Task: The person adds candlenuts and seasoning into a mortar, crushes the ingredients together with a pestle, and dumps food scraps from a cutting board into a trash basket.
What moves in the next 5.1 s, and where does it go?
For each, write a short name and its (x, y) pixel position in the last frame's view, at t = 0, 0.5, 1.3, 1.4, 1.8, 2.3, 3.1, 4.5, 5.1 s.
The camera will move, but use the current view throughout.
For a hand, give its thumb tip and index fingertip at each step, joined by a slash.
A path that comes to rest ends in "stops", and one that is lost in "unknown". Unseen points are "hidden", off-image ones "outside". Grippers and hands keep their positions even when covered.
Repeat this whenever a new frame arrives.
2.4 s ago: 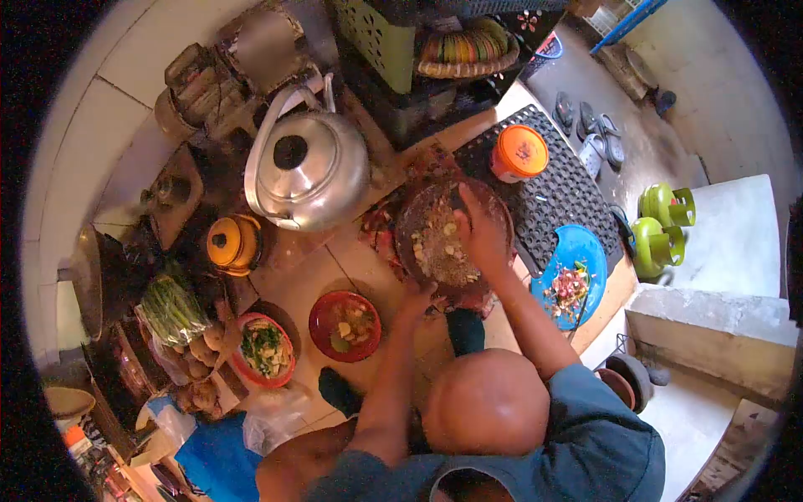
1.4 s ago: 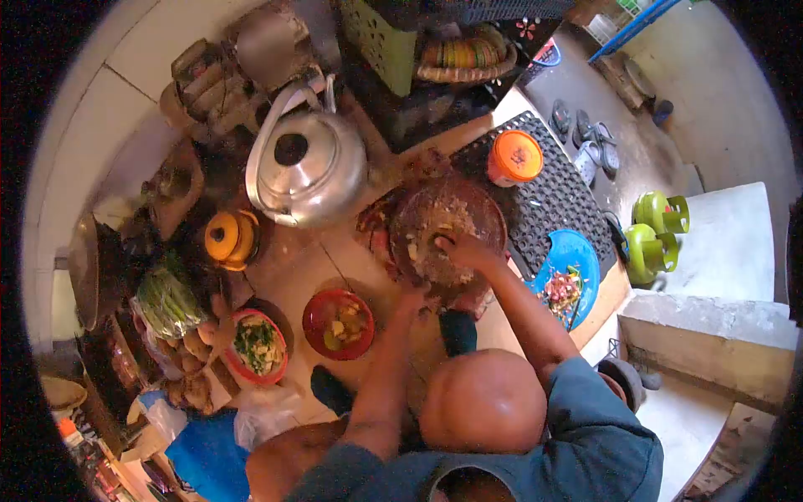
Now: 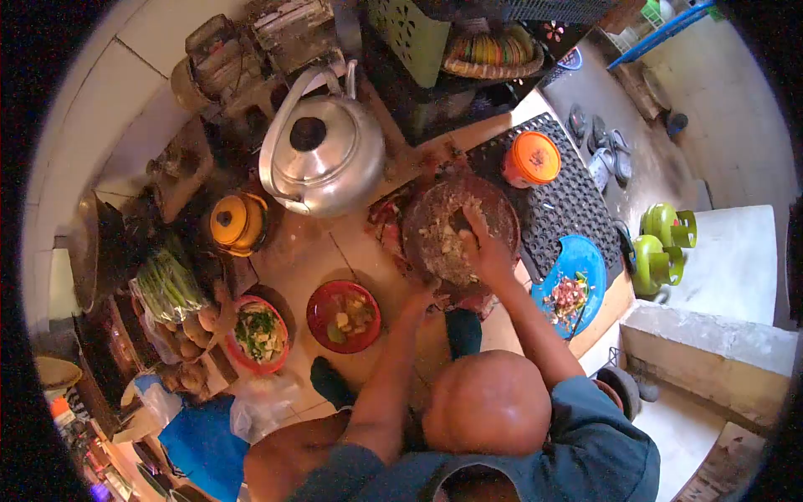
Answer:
dark stone pestle: (460, 222) (443, 252) (453, 239) (455, 235) (454, 239) (460, 206) (453, 228) (463, 254) (463, 254)
kitchen knife: (581, 314) (581, 314) (581, 314) (581, 314) (581, 314) (581, 314) (581, 314) (592, 346) (608, 327)
left hand: (438, 281)/(438, 288) (440, 280)/(437, 277) (438, 287)/(427, 281) (439, 286)/(430, 281) (438, 286)/(433, 285) (438, 283)/(429, 280) (437, 276)/(424, 271) (337, 261)/(327, 228) (280, 500)/(232, 448)
right hand: (460, 240)/(463, 216) (443, 254)/(444, 229) (452, 237)/(456, 214) (451, 243)/(457, 220) (449, 243)/(441, 220) (462, 220)/(456, 208) (451, 228)/(449, 209) (553, 362)/(555, 363) (583, 351)/(588, 342)

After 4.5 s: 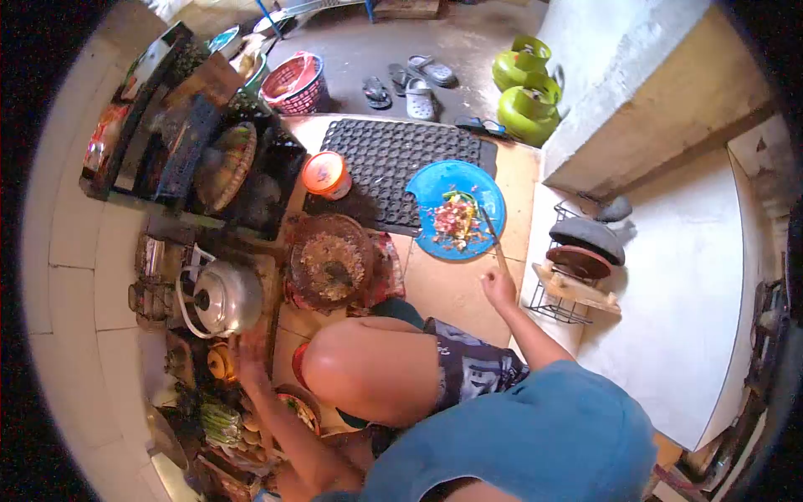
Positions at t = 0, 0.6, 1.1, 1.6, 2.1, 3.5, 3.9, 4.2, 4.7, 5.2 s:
round blue plastic cutting board: (457, 211) (457, 211) (457, 211) (457, 211) (457, 211) (457, 211) (457, 211) (457, 210) (459, 206) (477, 115)
kitchen knife: (493, 236) (486, 210) (178, 49) hidden hidden hidden hidden hidden hidden hidden
pile of food scraps: (457, 220) (457, 220) (457, 220) (457, 220) (457, 220) (457, 220) (457, 220) (457, 220) (458, 212) (476, 120)
metal spoon: hidden hidden hidden hidden hidden hidden hidden (489, 220) (491, 214) (518, 135)
left hand: (251, 342)/(240, 331) (223, 445)/(206, 430) (248, 477)/(225, 466) (238, 471)/(220, 463) (245, 483)/(229, 474) (253, 479)/(238, 471) (257, 477)/(241, 468) (259, 479)/(244, 471) (255, 475)/(240, 468) (240, 484)/(224, 473)
right hand: (479, 277)/(486, 275) (488, 247)/(490, 235) (138, 65)/(164, 22) (465, 293)/(468, 281) (402, 281)/(399, 261) (479, 286)/(476, 282) (479, 210)/(476, 204) (499, 222)/(505, 222) (509, 202)/(505, 209) (538, 131)/(532, 135)

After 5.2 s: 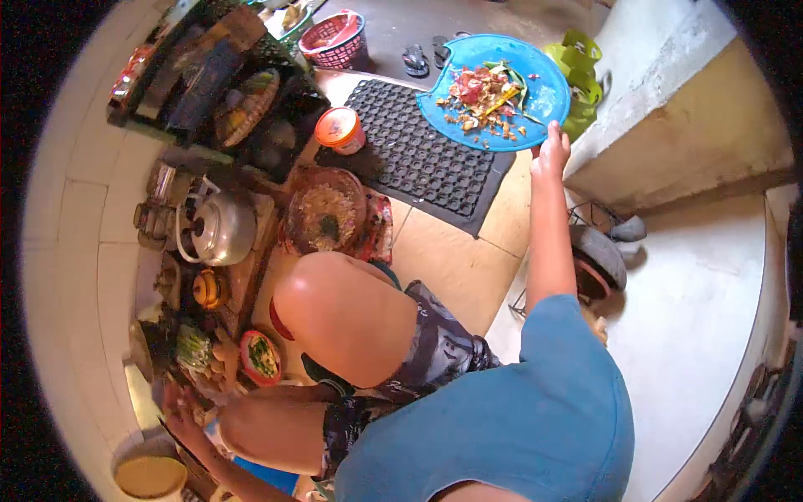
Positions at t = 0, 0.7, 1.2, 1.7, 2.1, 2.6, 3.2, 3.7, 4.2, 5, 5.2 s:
round blue plastic cutting board: (496, 93) (383, 95) (407, 75) (417, 80) (421, 86) (372, 79) (215, 98) (204, 121) (220, 105) (364, 63) (363, 58)
orange lidded seasoning tub: (340, 131) (340, 131) (347, 147) (302, 132) (302, 119) (300, 112) (299, 104) (299, 104) (299, 104) (299, 104) hidden
pile of food scraps: (486, 95) (374, 98) (388, 78) (401, 78) (403, 83) (355, 86) (188, 116) (175, 136) (194, 124) (359, 76) (361, 72)
metal spoon: (532, 119) (433, 98) (430, 88) (437, 92) (440, 96) hidden hidden hidden hidden hidden hidden
left hand: (178, 398)/(169, 385) (241, 237)/(234, 207) (336, 149)/(335, 155) (290, 141)/(296, 145) (293, 107)/(299, 114) (292, 80)/(312, 80) (148, 147)/(161, 141) (146, 173)/(159, 166) (156, 162)/(166, 150) (302, 74)/(319, 75) (299, 70)/(317, 71)
right hand: (554, 119)/(548, 123) (452, 95)/(446, 93) (443, 87)/(446, 82) (450, 92)/(453, 88) (450, 93)/(454, 90) (458, 82)/(455, 80) (456, 272)/(451, 246) (433, 233)/(431, 213) (506, 265)/(505, 260) outside outside

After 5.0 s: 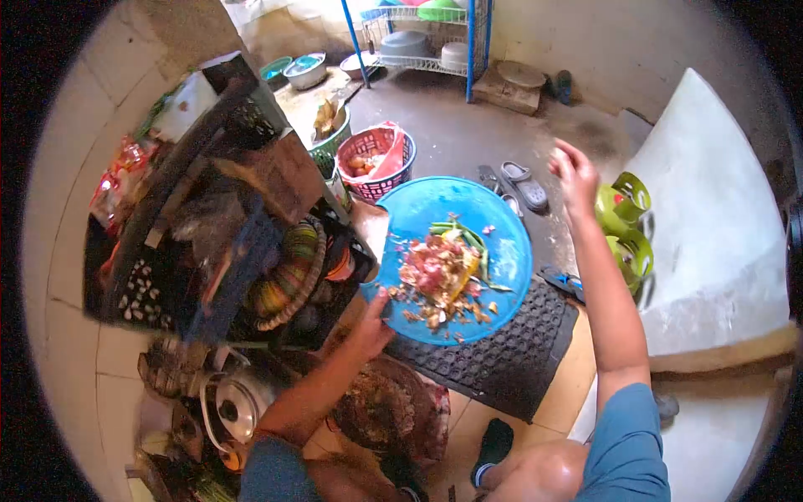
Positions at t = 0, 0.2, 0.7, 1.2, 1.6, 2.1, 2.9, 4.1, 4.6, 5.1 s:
round blue plastic cutting board: (449, 260) (456, 264) (435, 241) (370, 37) (332, 120) (329, 125) (327, 123) (374, 148) (388, 175) (388, 175)
pile of food scraps: (440, 272) (449, 281) (451, 278) (375, 69) (328, 141) (328, 146) (322, 143) (319, 144) (319, 144) hidden
metal spoon: hidden hidden (496, 284) (388, 23) hidden hidden hidden (389, 141) (416, 130) hidden
left hand: (383, 288)/(401, 284) (387, 296)/(405, 290) (309, 268)/(355, 269) unknown
right hand: (554, 153)/(555, 143) (512, 152)/(524, 122) (517, 260)/(522, 239) (402, 6)/(412, 9) (332, 102)/(339, 99) (336, 108)/(340, 106) (332, 102)/(338, 100) (387, 139)/(394, 140) unknown

